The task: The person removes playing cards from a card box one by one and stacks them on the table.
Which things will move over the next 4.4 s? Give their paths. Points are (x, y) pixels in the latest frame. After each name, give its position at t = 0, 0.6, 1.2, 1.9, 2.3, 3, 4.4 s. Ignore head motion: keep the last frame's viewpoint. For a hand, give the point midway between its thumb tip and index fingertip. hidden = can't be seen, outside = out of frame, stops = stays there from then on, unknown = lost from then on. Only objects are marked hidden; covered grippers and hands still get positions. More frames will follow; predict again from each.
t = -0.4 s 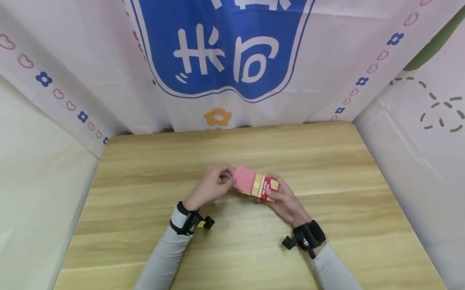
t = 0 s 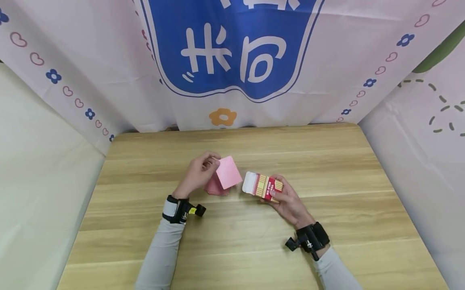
pink-backed playing card: (228, 172) (220, 178) (218, 177) (218, 177) (218, 177) hidden hidden
pink-backed playing card: hidden hidden hidden hidden (253, 182) (221, 177) (219, 179)
left hand: (214, 162) (211, 165) (214, 164) (248, 185) (239, 182) (213, 164) (214, 166)

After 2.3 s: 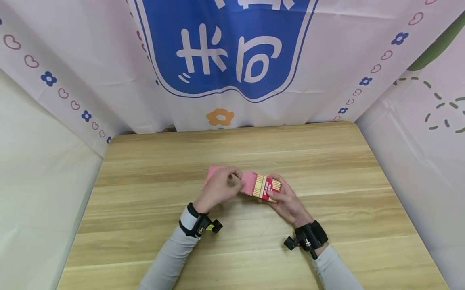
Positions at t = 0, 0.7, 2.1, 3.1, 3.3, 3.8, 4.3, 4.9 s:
pink-backed playing card: (248, 182) (217, 177) stops
pink-backed playing card: hidden hidden hidden hidden hidden (250, 182) (243, 177) (223, 170)
left hand: (236, 182) (210, 164) (212, 167) (245, 179) (247, 183) (242, 185) (229, 174) (213, 160)

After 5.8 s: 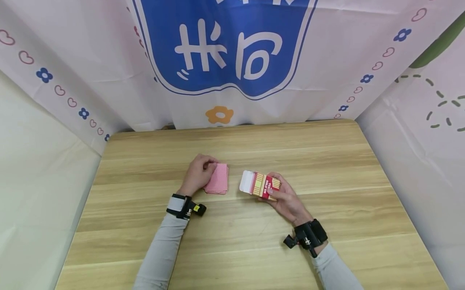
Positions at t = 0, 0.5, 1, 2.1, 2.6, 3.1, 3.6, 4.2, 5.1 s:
pink-backed playing card: hidden hidden hidden (250, 183) (226, 175) (220, 176) (218, 179) (214, 179) (214, 179)
left hand: (210, 163) (209, 161) (230, 166) (240, 181) (217, 161) (212, 163) (211, 164) (212, 163) (243, 183)

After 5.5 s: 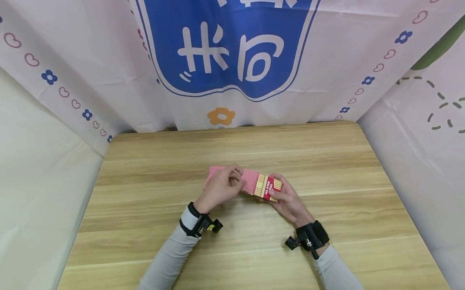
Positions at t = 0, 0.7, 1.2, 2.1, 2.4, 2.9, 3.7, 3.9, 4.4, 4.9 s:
pink-backed playing card: (250, 181) (224, 170) (219, 177) (218, 181) (218, 181) (218, 181) (218, 181) hidden hidden hidden
pink-backed playing card: hidden hidden hidden hidden hidden hidden (219, 170) (219, 173) (219, 180) (217, 179)
left hand: (237, 179) (214, 159) (212, 164) (216, 163) (243, 180) (245, 187) (206, 158) (207, 161) (210, 166) (215, 161)

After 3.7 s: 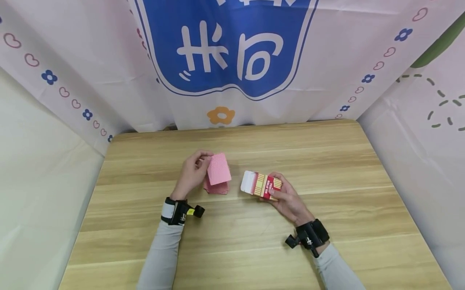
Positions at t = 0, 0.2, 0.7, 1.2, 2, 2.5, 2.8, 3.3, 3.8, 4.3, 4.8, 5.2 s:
pink-backed playing card: (219, 169) (219, 172) (219, 179) (217, 178) (217, 178) (217, 178) hidden hidden hidden hidden hidden hidden
pink-backed playing card: hidden hidden hidden hidden hidden (249, 188) (242, 183) (214, 173) (217, 179) (218, 181) stops
left hand: (206, 157) (207, 160) (210, 165) (215, 160) (247, 184) (239, 179) (227, 166) (207, 157) (212, 163) (213, 166) (226, 164) (245, 179)

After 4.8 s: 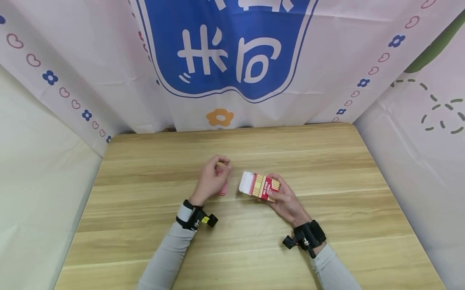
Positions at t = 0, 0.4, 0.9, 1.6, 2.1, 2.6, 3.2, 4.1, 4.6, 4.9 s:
pink-backed playing card: hidden hidden hidden (246, 180) (229, 175) (219, 172) (218, 180) (214, 177) stops
left hand: (224, 165) (243, 180) (244, 186) (231, 179) (216, 166) (209, 161) (211, 166) (210, 165) (234, 170) (244, 181)

